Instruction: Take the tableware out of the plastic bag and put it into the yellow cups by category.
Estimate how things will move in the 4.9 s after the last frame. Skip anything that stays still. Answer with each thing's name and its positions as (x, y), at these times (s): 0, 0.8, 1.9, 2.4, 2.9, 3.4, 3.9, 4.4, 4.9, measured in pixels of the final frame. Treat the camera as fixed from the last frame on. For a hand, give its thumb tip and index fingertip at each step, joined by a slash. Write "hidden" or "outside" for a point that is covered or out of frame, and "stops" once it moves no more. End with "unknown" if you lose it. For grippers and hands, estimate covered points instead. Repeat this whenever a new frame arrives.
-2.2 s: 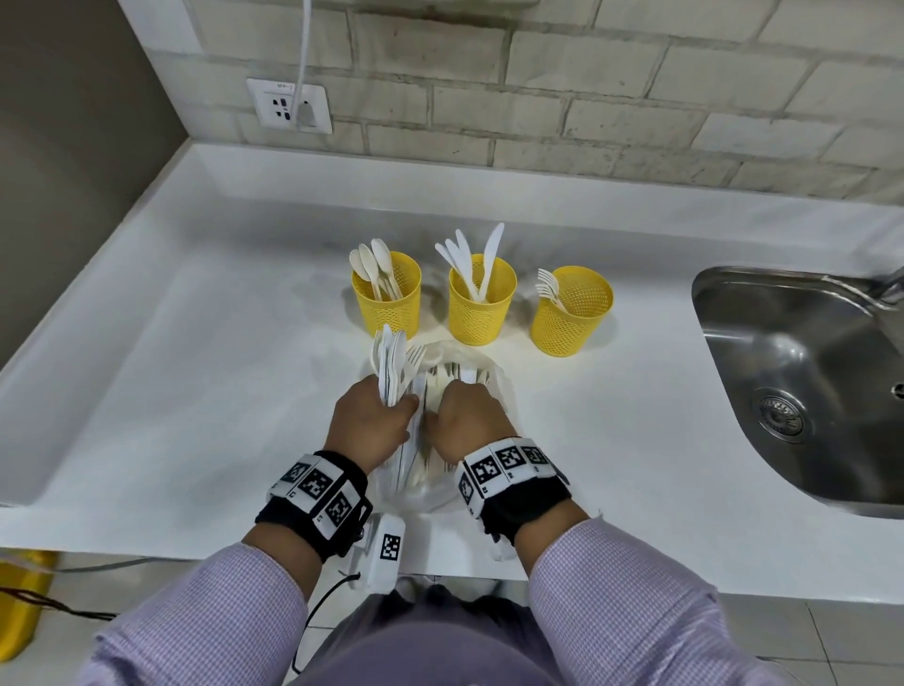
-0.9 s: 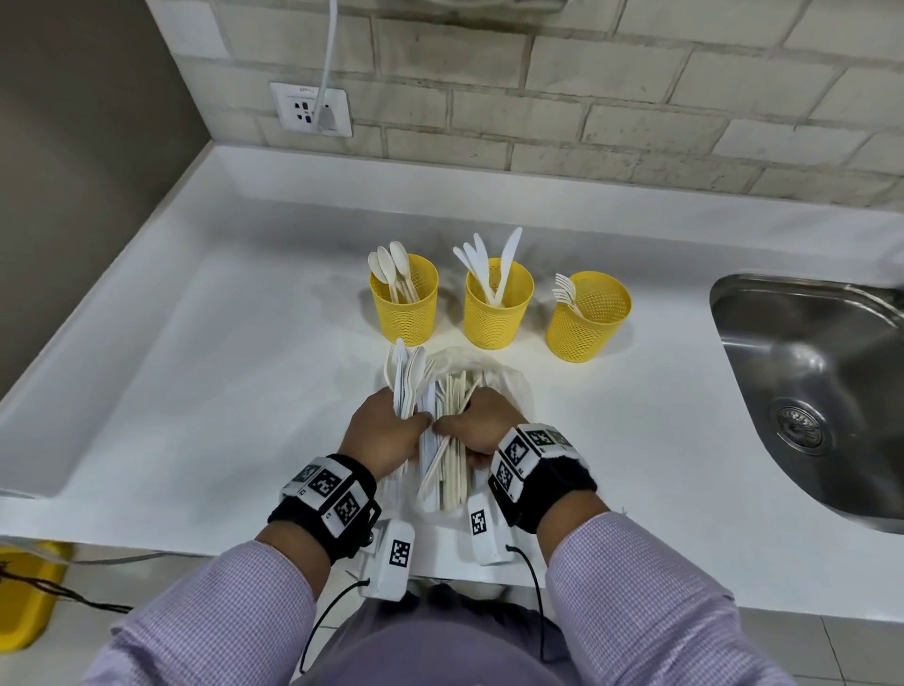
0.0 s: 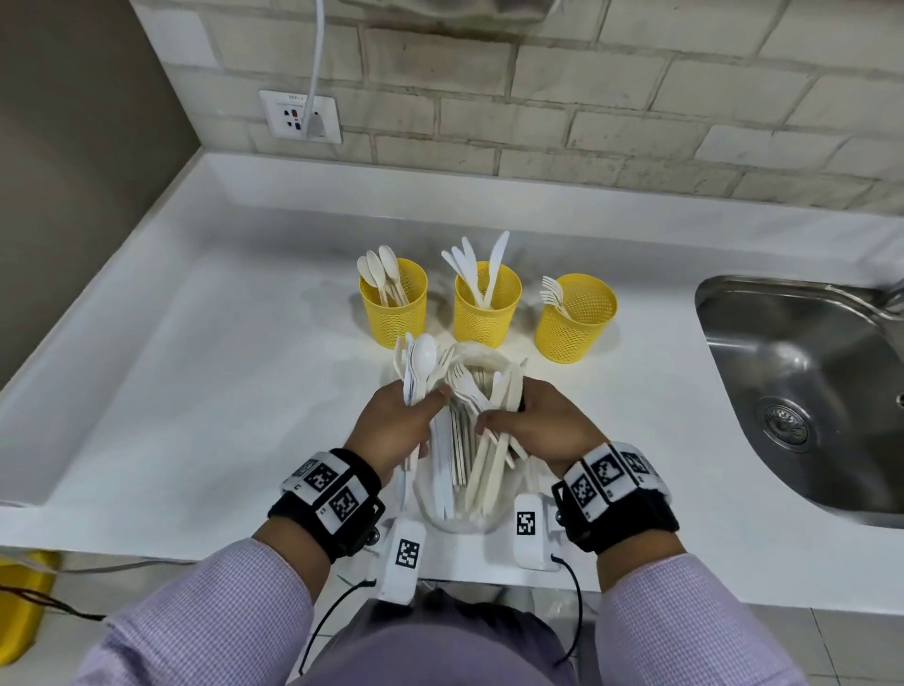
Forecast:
bunch of mixed white plastic cutlery: (418, 385) (444, 385) (459, 391) (457, 389) (454, 383) (455, 314) (457, 317) (443, 298) (416, 293)
left hand: (448, 384)/(440, 405) (479, 394)/(479, 393) (476, 410)/(472, 378) (489, 417)/(467, 374) (483, 405)/(465, 368) (491, 331)/(482, 317) (487, 351)/(497, 341) (497, 335)/(479, 312) (449, 316)/(453, 309)
right hand: (482, 421)/(479, 412) (470, 403)/(460, 378) (483, 390)/(480, 392) (481, 382)/(466, 374) (485, 383)/(469, 366) (430, 409)/(438, 357) (429, 385)/(430, 348) (451, 350)/(447, 330) (415, 380)/(415, 331)

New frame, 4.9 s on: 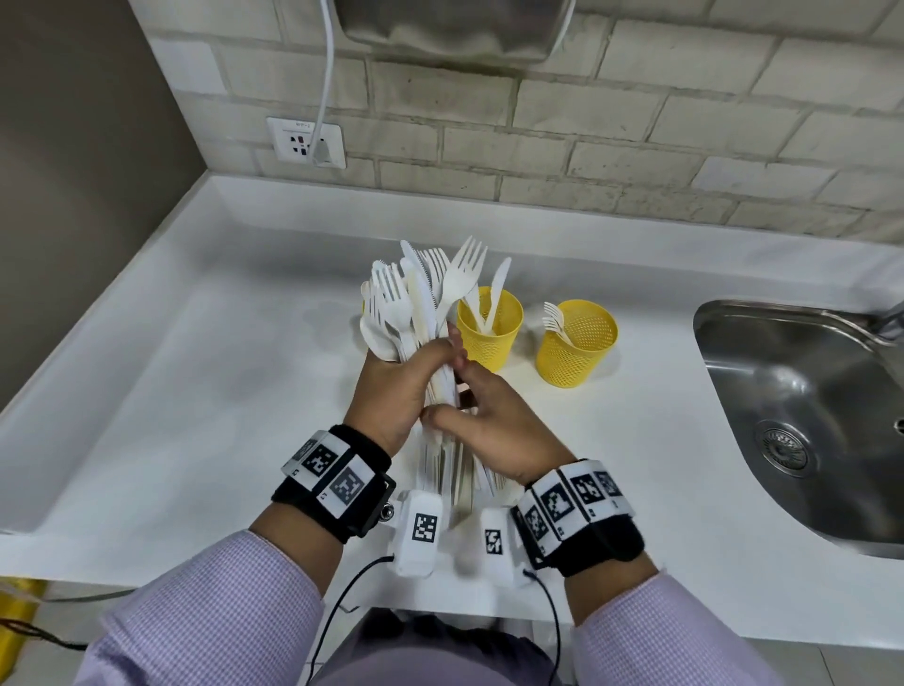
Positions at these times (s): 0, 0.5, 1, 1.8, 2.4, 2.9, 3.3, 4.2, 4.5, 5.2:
bunch of mixed white plastic cutlery: (421, 322) (428, 355) (435, 318) (458, 338) (425, 339) (429, 346) (441, 350) (502, 356) (525, 363) (540, 347)
bunch of white plastic knives: hidden hidden hidden hidden hidden hidden hidden (523, 303) (546, 303) (581, 275)
left hand: (453, 346)/(458, 339) (469, 372)/(472, 373) (479, 350)/(477, 327) (503, 353)/(496, 336) (460, 365)/(461, 365) (449, 376)/(463, 366) (464, 384)/(473, 362) (533, 393)/(542, 385) (557, 403)/(566, 376) (568, 387)/(575, 373)
right hand: (419, 410)/(419, 360) (464, 303)/(466, 295) (485, 355)/(434, 384) (474, 346)/(450, 343) (478, 293)/(469, 296) (503, 304)/(506, 263) (526, 337)/(511, 307) (550, 285)/(550, 284) (565, 298)/(572, 301) (611, 247)/(612, 243)

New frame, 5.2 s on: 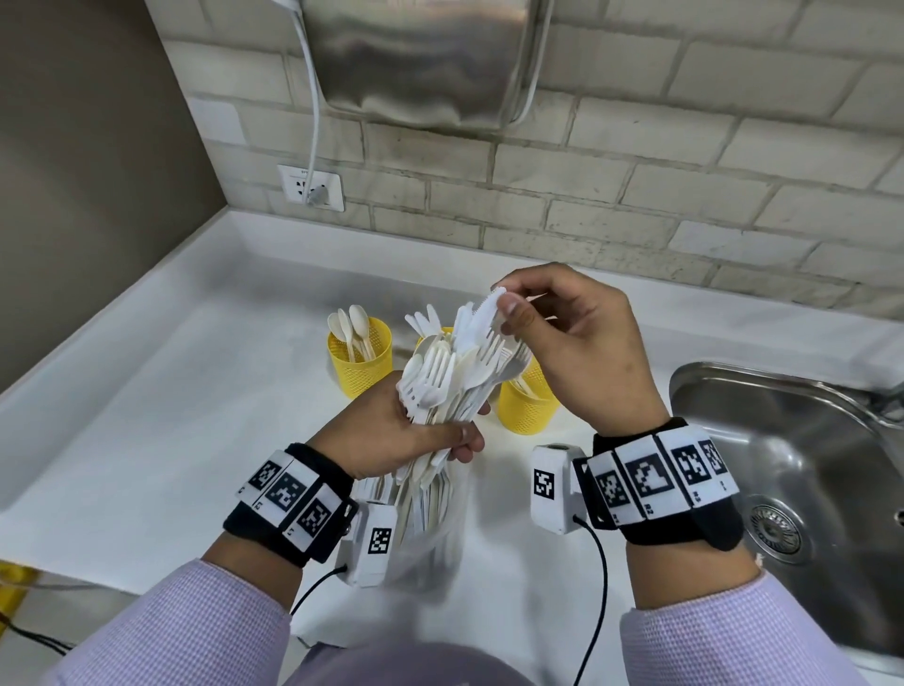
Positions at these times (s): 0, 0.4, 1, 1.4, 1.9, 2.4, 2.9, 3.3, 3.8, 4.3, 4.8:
bunch of mixed white plastic cutlery: (446, 388) (448, 370) (443, 368) (449, 367) (450, 374) stops
bunch of white plastic knives: (480, 322) (489, 298) (623, 248) (531, 279) (545, 266) (534, 269) (628, 261) (584, 255) (541, 287) (537, 285) (555, 284)
left hand: (470, 428)/(477, 416) (470, 406)/(473, 402) (463, 401)/(473, 393) (468, 400)/(480, 394) (466, 412)/(477, 400) (469, 413)/(488, 394) (471, 419)/(481, 404) (474, 416)/(483, 403) (474, 416)/(485, 402) (475, 413)/(483, 401) (474, 420)/(476, 411)
right hand: (504, 300)/(500, 296) (508, 274)/(514, 275) (707, 203)/(704, 198) (503, 277)/(513, 276) (516, 270)/(522, 283) (519, 257)/(517, 277) (681, 214)/(664, 210) (541, 246)/(575, 285) (489, 298)/(483, 307) (504, 290)/(502, 306) (505, 282)/(495, 310)

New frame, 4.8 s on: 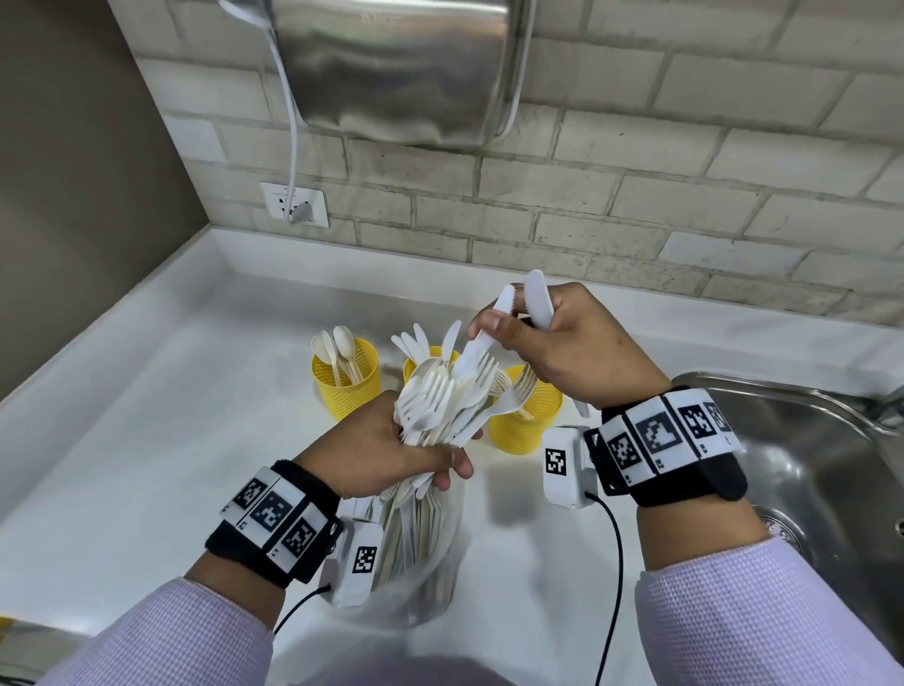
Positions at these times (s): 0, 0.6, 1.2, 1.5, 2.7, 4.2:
bunch of mixed white plastic cutlery: (441, 405) (441, 396) (438, 396) (436, 390) (425, 393) (438, 393)
bunch of white plastic knives: (541, 311) (629, 297) (510, 319) (554, 282) (511, 332) (640, 261)
left hand: (461, 452)/(463, 443) (450, 435)/(458, 440) (434, 429)/(448, 429) (442, 420)/(449, 428) (429, 420)/(442, 429) (444, 426)/(450, 432)
right hand: (489, 309)/(479, 338) (692, 237)/(652, 247) (473, 335)/(471, 345) (502, 277)/(499, 293) (469, 352)/(470, 348) (607, 232)/(591, 248)

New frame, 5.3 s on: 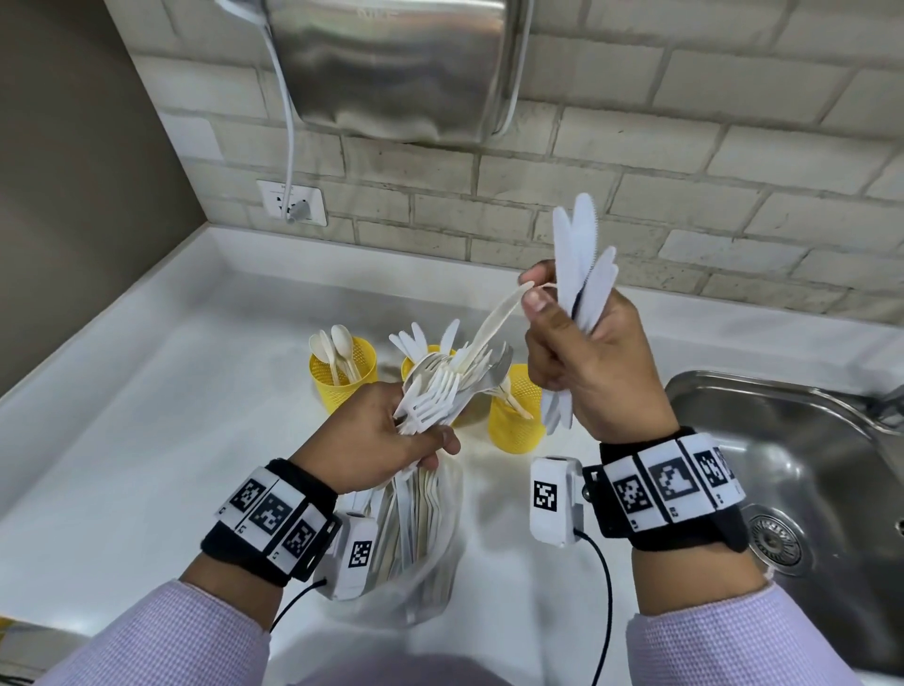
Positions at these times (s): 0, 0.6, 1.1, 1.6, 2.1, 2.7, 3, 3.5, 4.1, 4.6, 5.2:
bunch of mixed white plastic cutlery: (439, 395) (440, 400) (426, 405) (367, 411) (337, 411) (351, 400) (364, 396) (379, 392) (374, 381) (374, 394) (361, 402)
bunch of white plastic knives: (576, 304) (595, 313) (621, 317) (437, 336) (392, 323) (428, 296) (430, 307) (514, 285) (626, 320) (444, 293) (431, 304)
left hand: (440, 432)/(449, 439) (436, 438)/(451, 441) (422, 449)/(432, 453) (372, 442)/(385, 436) (332, 443)/(342, 443) (336, 431)/(353, 426) (354, 426)/(366, 421) (373, 427)/(382, 420) (394, 403)/(408, 395) (406, 415)/(422, 397) (390, 434)/(402, 417)
right hand: (530, 293)/(527, 296) (584, 269)/(572, 280) (637, 257)/(624, 284) (402, 371)/(403, 379) (372, 356)/(382, 372) (398, 321)/(402, 330) (396, 342)/(389, 351) (462, 273)/(449, 280) (658, 269)/(644, 272) (422, 322)/(413, 305) (409, 341)/(411, 350)

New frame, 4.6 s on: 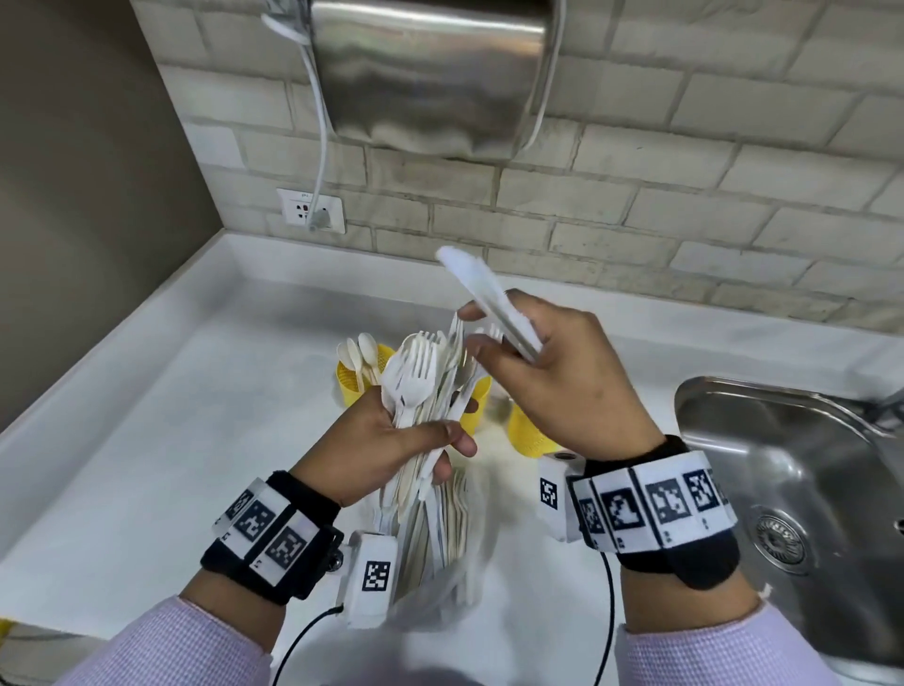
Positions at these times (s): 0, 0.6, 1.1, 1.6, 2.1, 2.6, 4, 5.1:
bunch of mixed white plastic cutlery: (422, 403) (411, 411) (401, 403) (413, 398) (404, 399) (361, 384) (346, 408) (357, 410)
bunch of white plastic knives: (500, 308) (487, 318) (507, 323) (584, 322) (586, 338) (654, 303) (445, 304) (453, 320)
left hand: (455, 424)/(468, 406) (440, 442)/(450, 426) (430, 428)/(432, 435) (412, 429)/(425, 427) (398, 416)/(424, 386) (407, 402)/(408, 423) (389, 419)/(410, 411) (404, 418)/(417, 408)
right hand: (478, 336)/(470, 320) (464, 354)/(468, 363) (454, 332)/(466, 345) (576, 270)/(567, 290) (607, 281)/(595, 296) (632, 232)/(623, 304) (411, 333)/(399, 313) (404, 349)/(416, 338)

